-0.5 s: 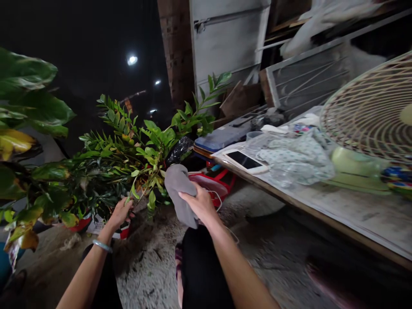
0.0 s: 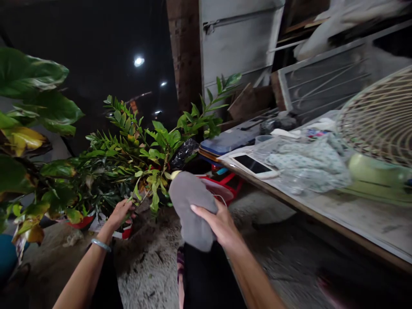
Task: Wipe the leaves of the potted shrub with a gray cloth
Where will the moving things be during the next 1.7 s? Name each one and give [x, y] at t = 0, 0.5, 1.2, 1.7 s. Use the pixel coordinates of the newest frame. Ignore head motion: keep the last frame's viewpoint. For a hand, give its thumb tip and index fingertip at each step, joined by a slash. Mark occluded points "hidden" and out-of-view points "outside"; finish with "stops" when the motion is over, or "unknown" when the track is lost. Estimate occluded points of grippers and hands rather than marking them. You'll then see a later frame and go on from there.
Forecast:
gray cloth: [194, 210] [162, 246] [171, 270] [126, 283]
left hand: [134, 202]/[135, 204] [131, 210]/[134, 213] [122, 210]/[124, 209] [111, 217]/[110, 214]
right hand: [189, 206]/[189, 197] [168, 242]/[163, 225] [172, 263]/[170, 242] [133, 277]/[130, 249]

